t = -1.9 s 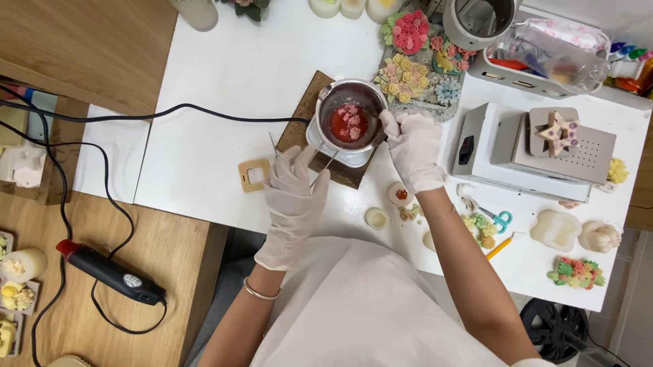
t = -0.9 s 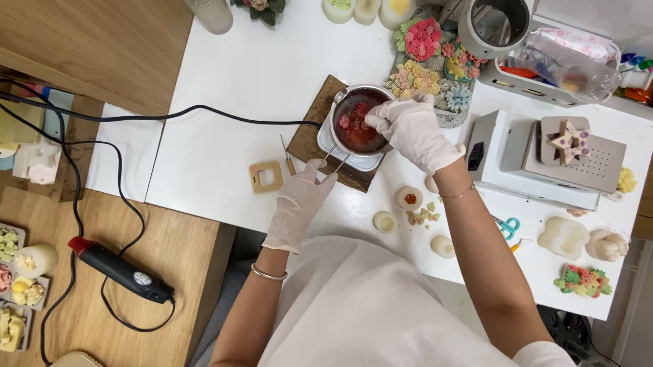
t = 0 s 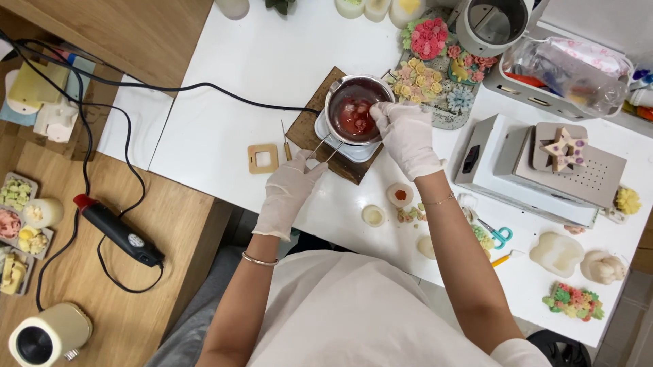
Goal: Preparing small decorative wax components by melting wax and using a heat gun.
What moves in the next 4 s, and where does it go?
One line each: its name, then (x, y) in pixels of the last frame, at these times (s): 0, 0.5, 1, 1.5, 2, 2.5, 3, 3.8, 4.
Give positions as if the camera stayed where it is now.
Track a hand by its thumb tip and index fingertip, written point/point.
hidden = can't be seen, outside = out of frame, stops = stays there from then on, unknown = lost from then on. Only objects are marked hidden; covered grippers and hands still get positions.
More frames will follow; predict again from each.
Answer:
gold stirring spoon: (365, 112) (364, 114) (364, 109) (370, 120) (352, 119) (363, 119) hidden hidden hidden
left hand: (326, 167)/(311, 155) (333, 169)/(316, 165) (330, 170)/(313, 162) (322, 165)/(314, 145) (310, 178)/(310, 152) (290, 172)/(294, 149) (275, 170)/(279, 156) (232, 182)/(230, 182) (206, 179)/(206, 178)
right hand: (373, 114)/(376, 116) (376, 113)/(386, 126) (376, 105)/(390, 116) (380, 123)/(389, 127) (361, 123)/(369, 132) (379, 128)/(385, 134) (369, 127)/(371, 137) unknown

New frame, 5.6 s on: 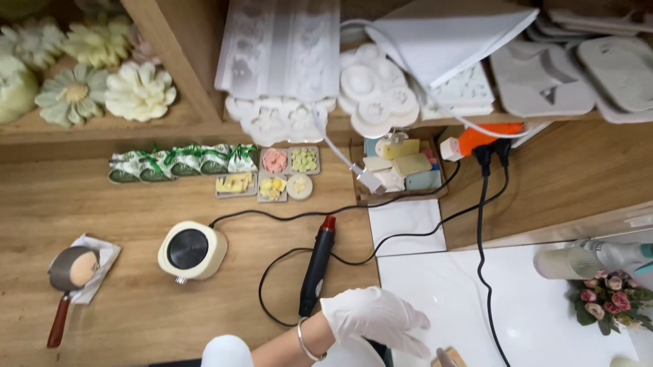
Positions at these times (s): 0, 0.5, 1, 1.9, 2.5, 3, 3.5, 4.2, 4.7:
long translucent silicone mold: (281, 46) (281, 46) (281, 46) (281, 46) (281, 46) outside outside outside outside
round silicone flower mold: hidden hidden hidden hidden hidden hidden (220, 24) (220, 24) (230, 36)
flat scalloped white silicone mold: (279, 118) (279, 118) (279, 118) (279, 118) (279, 118) (279, 118) (279, 118) (275, 98) (281, 115)

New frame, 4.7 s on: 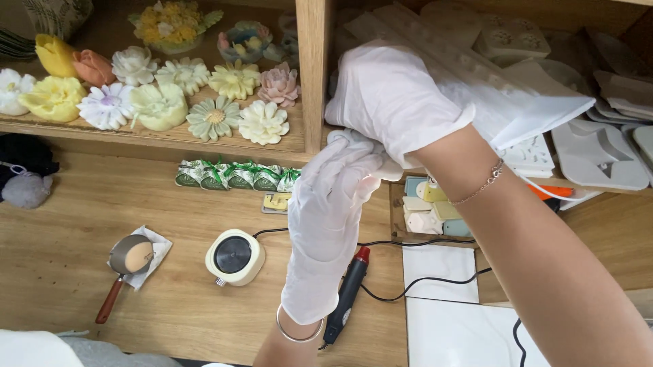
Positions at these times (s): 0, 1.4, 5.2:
round silicone flower mold: (337, 92) outside hidden
left hand: (375, 178)/(370, 164) outside unknown
right hand: (340, 101)/(365, 94) outside outside

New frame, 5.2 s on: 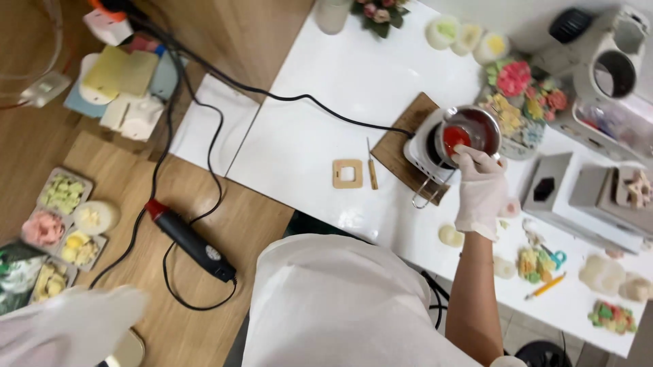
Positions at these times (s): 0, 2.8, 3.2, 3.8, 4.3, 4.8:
steel melting pot with wire handle: (469, 136) (275, 196) (234, 221) (231, 210) stops
gold stirring spoon: (456, 149) (182, 292) stops
cream electric warmer: (127, 351) (127, 351) (127, 351) (122, 349) (117, 354) (149, 299)
black heat gun with red tip: (192, 242) (192, 242) (192, 242) (192, 242) (192, 242) (186, 217)
right hand: (464, 157)/(461, 150) (309, 236)/(318, 260) (274, 251)/(285, 272) (267, 240)/(265, 253) (212, 310)/(206, 261) (201, 267)/(194, 222)

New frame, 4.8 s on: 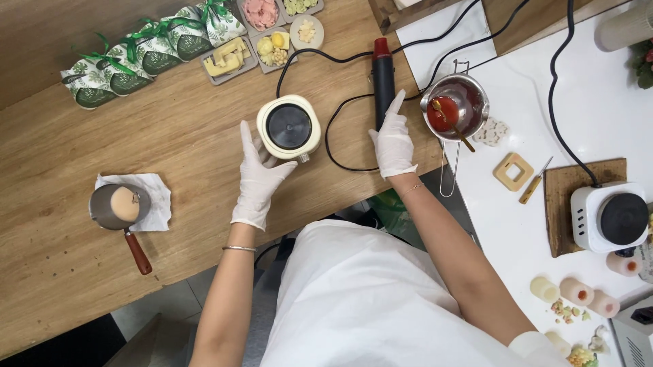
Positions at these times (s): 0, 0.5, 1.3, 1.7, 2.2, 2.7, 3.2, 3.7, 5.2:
steel melting pot with wire handle: (455, 107) (455, 107) (457, 104) (420, 99) (323, 104) (324, 92) stops
cream electric warmer: (289, 127) (322, 108) stops
left hand: (293, 163)/(240, 124) (320, 155)/(284, 108) (313, 183)/(316, 160) (314, 187)/(316, 166) (312, 186)/(316, 166) (322, 183)/(327, 165) (345, 228)/(330, 214) (630, 309)/(604, 270) (512, 182)/(499, 156)
right hand: (368, 134)/(405, 94) (433, 161)/(484, 139) (438, 151)/(442, 156) (412, 158)/(418, 170) (335, 160)/(347, 169) (391, 172)/(386, 163) (527, 266)/(529, 262) (641, 277)/outside (570, 301)/(621, 313)

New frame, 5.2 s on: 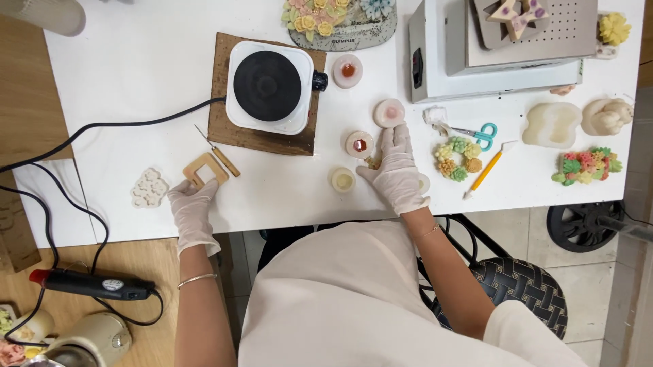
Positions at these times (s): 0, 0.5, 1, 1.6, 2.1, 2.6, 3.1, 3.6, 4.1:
tan square frame: (205, 172) (221, 176) stops
bunch of small wax bits: (373, 161) (374, 164) (379, 168) (376, 166) (399, 161) (415, 190) (414, 200) (367, 192) hidden
left hand: (214, 182)/(187, 182) (228, 189)/(209, 183) (227, 190)/(209, 183) (225, 189)/(209, 182) (225, 188)/(204, 182) (363, 182)/(368, 180) (369, 171)/(371, 167) (358, 205)/(351, 192) (205, 243)/(236, 212)
right hand: (360, 170)/(389, 126) (357, 169)/(382, 134) (368, 160)/(372, 165) (364, 162)/(372, 166) (386, 149)/(384, 158) (420, 167)/(423, 178) (431, 178)/(413, 168) (372, 164)/(362, 163) (206, 274)/(204, 255)

